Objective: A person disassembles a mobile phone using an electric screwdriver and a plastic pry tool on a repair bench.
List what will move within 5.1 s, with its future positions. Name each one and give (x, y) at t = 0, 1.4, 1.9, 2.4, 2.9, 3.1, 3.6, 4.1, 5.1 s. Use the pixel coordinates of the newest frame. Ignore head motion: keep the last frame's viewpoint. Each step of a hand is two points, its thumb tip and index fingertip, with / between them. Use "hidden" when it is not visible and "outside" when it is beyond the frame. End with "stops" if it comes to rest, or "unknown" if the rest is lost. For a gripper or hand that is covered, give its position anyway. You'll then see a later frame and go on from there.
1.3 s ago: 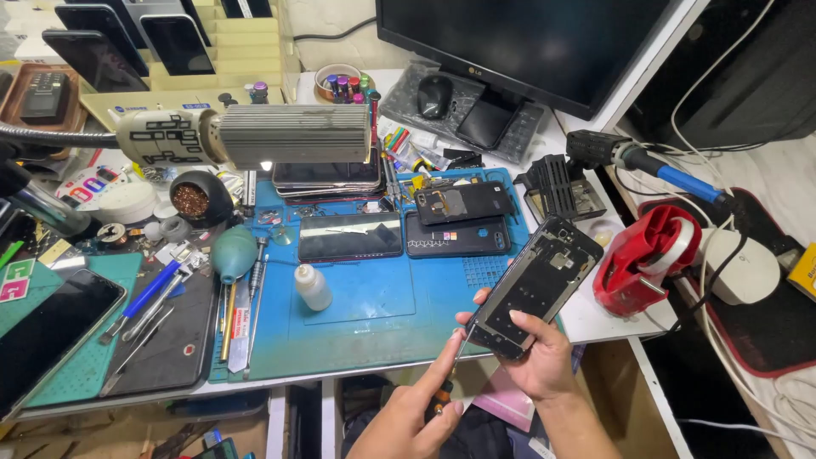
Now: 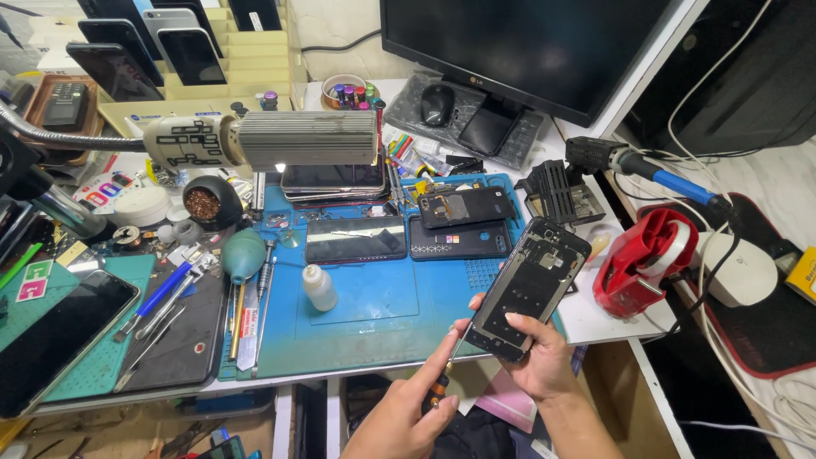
black opened phone frame: (528, 289) (519, 293) (517, 295) (514, 297) (501, 306) (491, 316) (490, 321) stops
left hand: (454, 401)/(454, 326) (452, 402)/(456, 331) (452, 402)/(456, 333) (455, 397)/(453, 331) (454, 393)/(430, 314) (452, 390)/(427, 314) (452, 392)/(427, 312) (451, 390)/(426, 312) (449, 385)/(425, 310)
right hand: (509, 315)/(494, 284) (506, 321)/(487, 283) (505, 324)/(475, 305) (501, 326)/(472, 307) (487, 335)/(468, 301) (478, 348)/(458, 309) (477, 352)/(453, 314) (477, 356)/(448, 335) (470, 352)/(442, 327)

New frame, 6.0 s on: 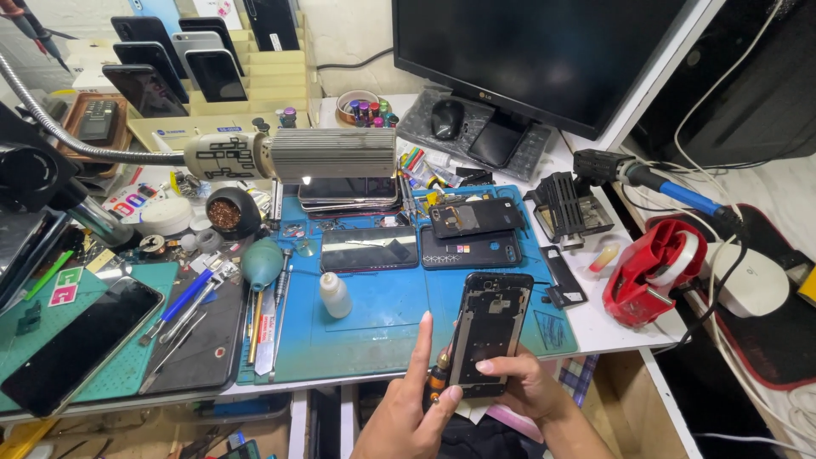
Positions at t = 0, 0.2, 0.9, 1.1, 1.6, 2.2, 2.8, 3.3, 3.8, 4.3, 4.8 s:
black opened phone frame: (491, 334) (489, 336) (486, 331) (474, 333) (473, 364) (471, 366) (470, 367) (469, 368) (470, 367) (470, 369) (477, 370)
orange and black screwdriver-like tool: (436, 382) (437, 382) (408, 376) (401, 370) (419, 384) (426, 383) (425, 383) (424, 381) (426, 381) (426, 380) (400, 374)
left hand: (457, 387)/(427, 313) (457, 388)/(427, 313) (436, 364)/(418, 318) (434, 361)/(421, 348) (453, 395)/(444, 370) (438, 392)/(439, 327) (435, 392)/(448, 333) (435, 390)/(450, 337) (440, 385)/(449, 335) (441, 386)/(449, 334) (422, 370)/(417, 324)
right hand: (479, 367)/(450, 343) (478, 368)/(450, 339) (474, 360)/(439, 345) (462, 358)/(433, 332) (475, 330)/(449, 332) (468, 324)/(441, 333) (466, 326)/(439, 337) (466, 327)/(440, 336) (466, 329)/(441, 335) (465, 331)/(440, 335) (465, 335)/(449, 335)

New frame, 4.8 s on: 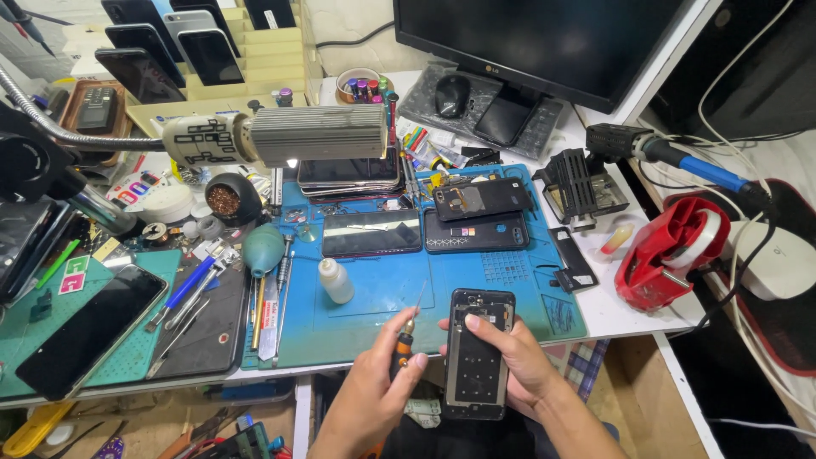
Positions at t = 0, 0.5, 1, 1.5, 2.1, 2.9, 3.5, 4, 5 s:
black opened phone frame: (479, 354) (481, 363) (483, 369) (489, 375) (489, 375) (487, 377) stops
orange and black screwdriver-like tool: (399, 360) (390, 374) (387, 367) (386, 360) (382, 336) (384, 365) stops
left hand: (421, 356)/(417, 309) (406, 379)/(420, 331) (406, 367)/(417, 322) (395, 369)/(393, 333) (401, 334)/(407, 301) (397, 378)/(415, 333) stops
right hand: (467, 319)/(451, 319) (462, 332)/(449, 321) (461, 344)/(447, 338) (462, 346)/(450, 332) (467, 354)/(456, 322) (465, 355)/(453, 327) (466, 356)/(452, 327) (467, 355)/(454, 324) (465, 362)/(451, 331)

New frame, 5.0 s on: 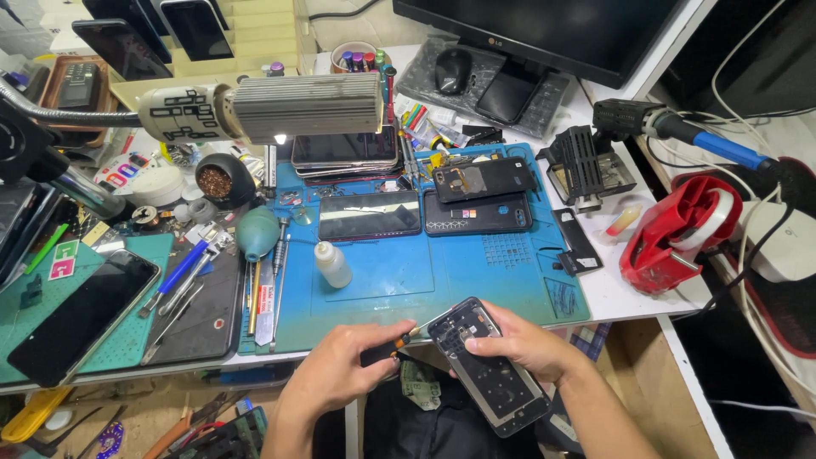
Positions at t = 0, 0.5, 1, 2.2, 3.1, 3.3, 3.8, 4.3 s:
right hand: (464, 348)/(450, 316) (463, 351)/(448, 318) (463, 349)/(447, 321) (464, 357)/(447, 325) (461, 360)/(442, 333) (462, 359)/(443, 331) (458, 349)/(444, 321) (453, 346)/(442, 322)

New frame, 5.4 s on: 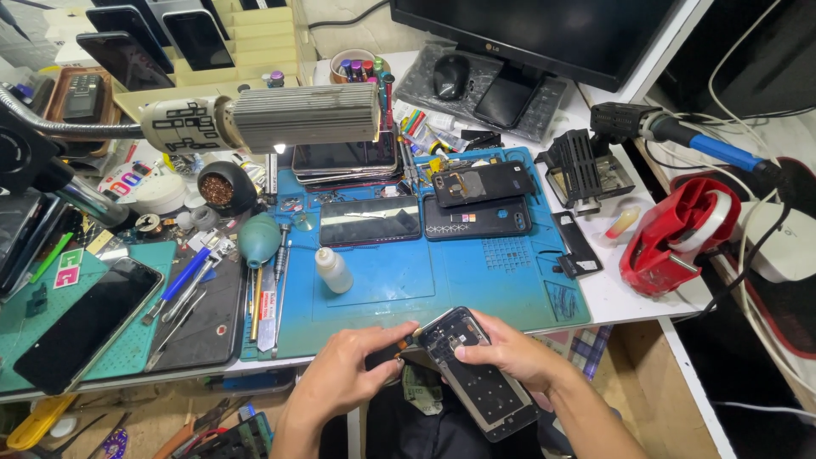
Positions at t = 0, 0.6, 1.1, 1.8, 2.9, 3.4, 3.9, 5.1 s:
black opened phone frame: (477, 374) (478, 375) (477, 401) (465, 346) (507, 281) (506, 282) (503, 283) (499, 284)
orange and black screwdriver-like tool: (384, 354) (385, 355) (377, 345) (356, 338) (396, 363) (405, 368) (401, 368) (391, 367)
left hand: (395, 365)/(417, 324) (396, 367)/(419, 326) (412, 365)/(407, 291) (394, 330)/(362, 266) (411, 371)/(419, 303) (417, 376)/(438, 320) (415, 375)/(439, 322) (401, 374)/(431, 323)
right hand: (453, 352)/(440, 326) (452, 354)/(437, 325) (451, 393)/(424, 365) (560, 266)/(479, 288) (490, 292)/(483, 261) (494, 287)/(487, 258) (493, 288)/(482, 261) (486, 298)/(480, 266)

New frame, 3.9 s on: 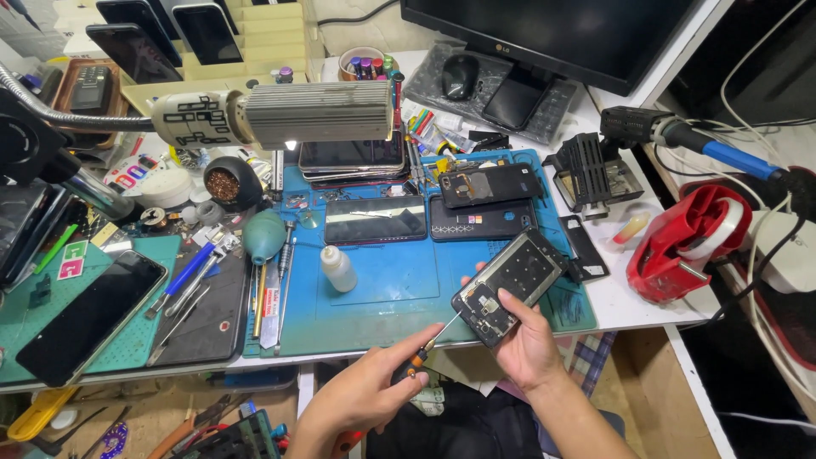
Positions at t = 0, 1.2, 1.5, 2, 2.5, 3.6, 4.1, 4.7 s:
black opened phone frame: (510, 287) (506, 288) (505, 289) (505, 290) (506, 290) (505, 291) (498, 294) (469, 315)
orange and black screwdriver-like tool: (407, 370) (396, 368) (396, 370) (396, 369) (391, 376) (391, 374) (392, 369) (399, 353)
left hand: (421, 377)/(445, 324) (406, 376)/(437, 325) (408, 376)/(437, 327) (410, 376)/(435, 329) (403, 382)/(433, 333) (403, 382)/(433, 334) (412, 377)/(430, 328) (437, 348)/(433, 337)
right hand: (500, 292)/(489, 264) (493, 301)/(487, 269) (495, 302)/(487, 268) (493, 303)/(484, 270) (497, 304)/(491, 270) (495, 305)/(488, 272) (488, 306)/(480, 271) (474, 326)/(442, 302)

